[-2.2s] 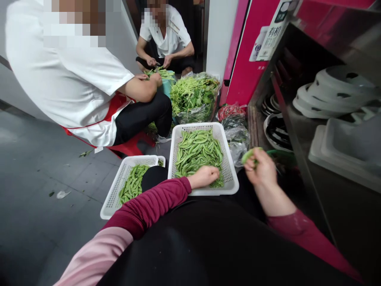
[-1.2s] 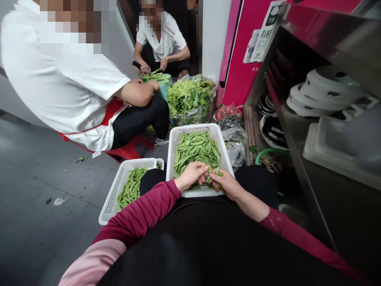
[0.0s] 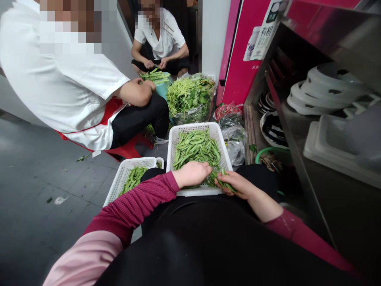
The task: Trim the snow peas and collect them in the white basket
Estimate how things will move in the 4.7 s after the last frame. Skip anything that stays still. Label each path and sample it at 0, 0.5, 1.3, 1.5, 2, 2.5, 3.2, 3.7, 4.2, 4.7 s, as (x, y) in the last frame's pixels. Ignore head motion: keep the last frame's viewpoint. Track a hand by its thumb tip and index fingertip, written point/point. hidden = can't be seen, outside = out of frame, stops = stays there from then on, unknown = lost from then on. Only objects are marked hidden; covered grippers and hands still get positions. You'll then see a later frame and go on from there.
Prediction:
handful of snow peas: (225, 184) (262, 155) (222, 171) (218, 174) (220, 176) (222, 181) (225, 179) (262, 155) (217, 172) (214, 175)
left hand: (207, 175)/(208, 175) (211, 181)/(214, 180) (197, 174)/(197, 175) (207, 166)/(206, 167) (211, 182)/(210, 183) (199, 166)/(199, 170) (215, 180)/(210, 185) (204, 180)/(209, 179) (202, 173)/(205, 173) (208, 169)/(208, 172)
right hand: (216, 178)/(218, 183) (258, 148)/(253, 148) (212, 172)/(212, 172) (209, 173)/(209, 174) (214, 169)/(216, 172) (215, 177)/(216, 179) (215, 186)/(217, 184) (264, 144)/(264, 147) (209, 175)/(208, 171) (210, 174)/(207, 175)

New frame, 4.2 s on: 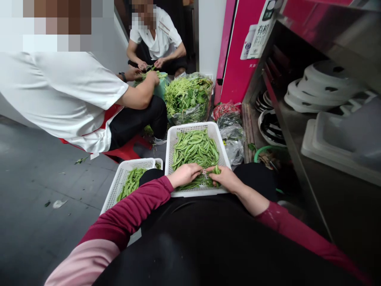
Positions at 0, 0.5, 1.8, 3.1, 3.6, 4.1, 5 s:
handful of snow peas: (216, 172) (213, 175) (223, 166) (220, 171) (233, 165) (225, 170) (231, 173)
left hand: (200, 173)/(203, 174) (206, 169)/(207, 172) (211, 168)/(207, 174) (209, 175)/(209, 173) (207, 176)/(208, 177) (208, 174)/(205, 178) (198, 174)/(198, 173)
right hand: (208, 175)/(207, 171) (209, 174)/(206, 175) (213, 172)/(215, 172) (212, 173)/(213, 170) (221, 165)/(222, 164) (220, 170)/(216, 164) (226, 164)/(227, 164)

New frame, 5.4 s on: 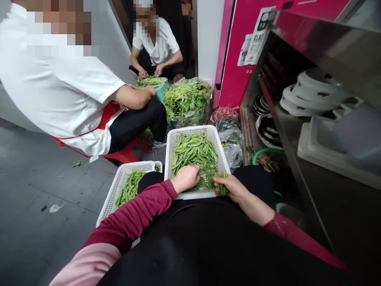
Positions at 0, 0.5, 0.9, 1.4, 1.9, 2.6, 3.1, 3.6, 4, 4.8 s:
handful of snow peas: (222, 185) (221, 175) (224, 176) (233, 167) (224, 167) (238, 170) (217, 174) (223, 175) (233, 169) (221, 172)
left hand: (199, 176)/(198, 174) (210, 174)/(209, 178) (209, 177)/(210, 181) (212, 183)/(214, 174) (212, 172)/(210, 176) (198, 183)/(199, 179) (211, 177)/(211, 176) (209, 172)/(206, 176) (209, 182)/(209, 183) (211, 175)/(209, 175)
right hand: (214, 177)/(214, 178) (215, 176)/(214, 173) (216, 176)/(215, 173) (224, 168)/(224, 166) (214, 172)/(215, 170) (236, 160)/(235, 159) (208, 180)/(210, 172) (214, 177)/(215, 174) (223, 170)/(225, 165) (213, 175)/(213, 172)

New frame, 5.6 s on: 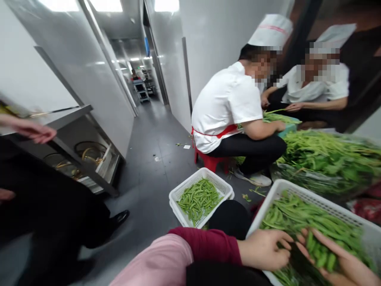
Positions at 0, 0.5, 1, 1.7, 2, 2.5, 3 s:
handful of snow peas: (320, 252) (214, 182) hidden hidden hidden hidden hidden
small bunch of snow peas: hidden hidden hidden hidden (330, 278) (343, 282) outside
left hand: (284, 253)/(293, 242) (220, 230)/(226, 230) (231, 222)/(238, 222) (298, 259)/(294, 262) (334, 282)/(325, 280) (347, 284)/(334, 281) outside
right hand: (305, 235)/(304, 227) (219, 171)/(218, 176) (258, 189)/(257, 192) outside/(326, 274) outside/(322, 274) outside/(340, 284) outside

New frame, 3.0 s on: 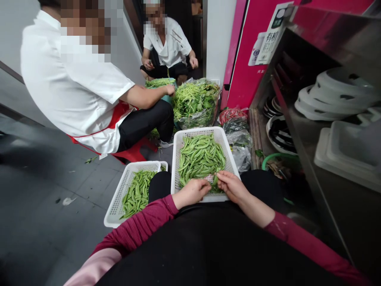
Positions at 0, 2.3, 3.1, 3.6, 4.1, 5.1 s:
small bunch of snow peas: (215, 183) hidden (213, 187) (224, 190) (254, 160) (214, 187)
left hand: (211, 186)/(210, 190) (203, 192)/(202, 193) (206, 183)/(206, 187) (212, 184)/(210, 186) (207, 189)/(213, 183) (211, 186)/(211, 186)
right hand: (217, 174)/(219, 177) (216, 183)/(216, 185) (210, 180)/(218, 186) (219, 184)/(224, 191) (258, 153)/(254, 151) (212, 175)/(216, 182)

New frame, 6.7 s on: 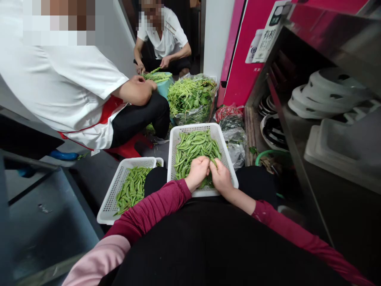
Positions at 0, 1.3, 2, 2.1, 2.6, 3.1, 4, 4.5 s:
small bunch of snow peas: (213, 163) (208, 179) (213, 178) (216, 177) (235, 166) (225, 177) (234, 176) (208, 177)
left hand: (207, 162)/(209, 168) (205, 180)/(205, 178) (206, 172)/(204, 177) (207, 170)/(204, 176) (199, 183)/(199, 185) (206, 185)/(204, 189) (194, 186)/(194, 186) (207, 171)/(204, 171)
right hand: (212, 163)/(211, 168) (206, 181)/(205, 180) (210, 177)/(205, 176) (211, 176)/(206, 175) (227, 163)/(228, 163) (217, 176)/(216, 167) (226, 164)/(227, 164) (200, 179)/(204, 179)

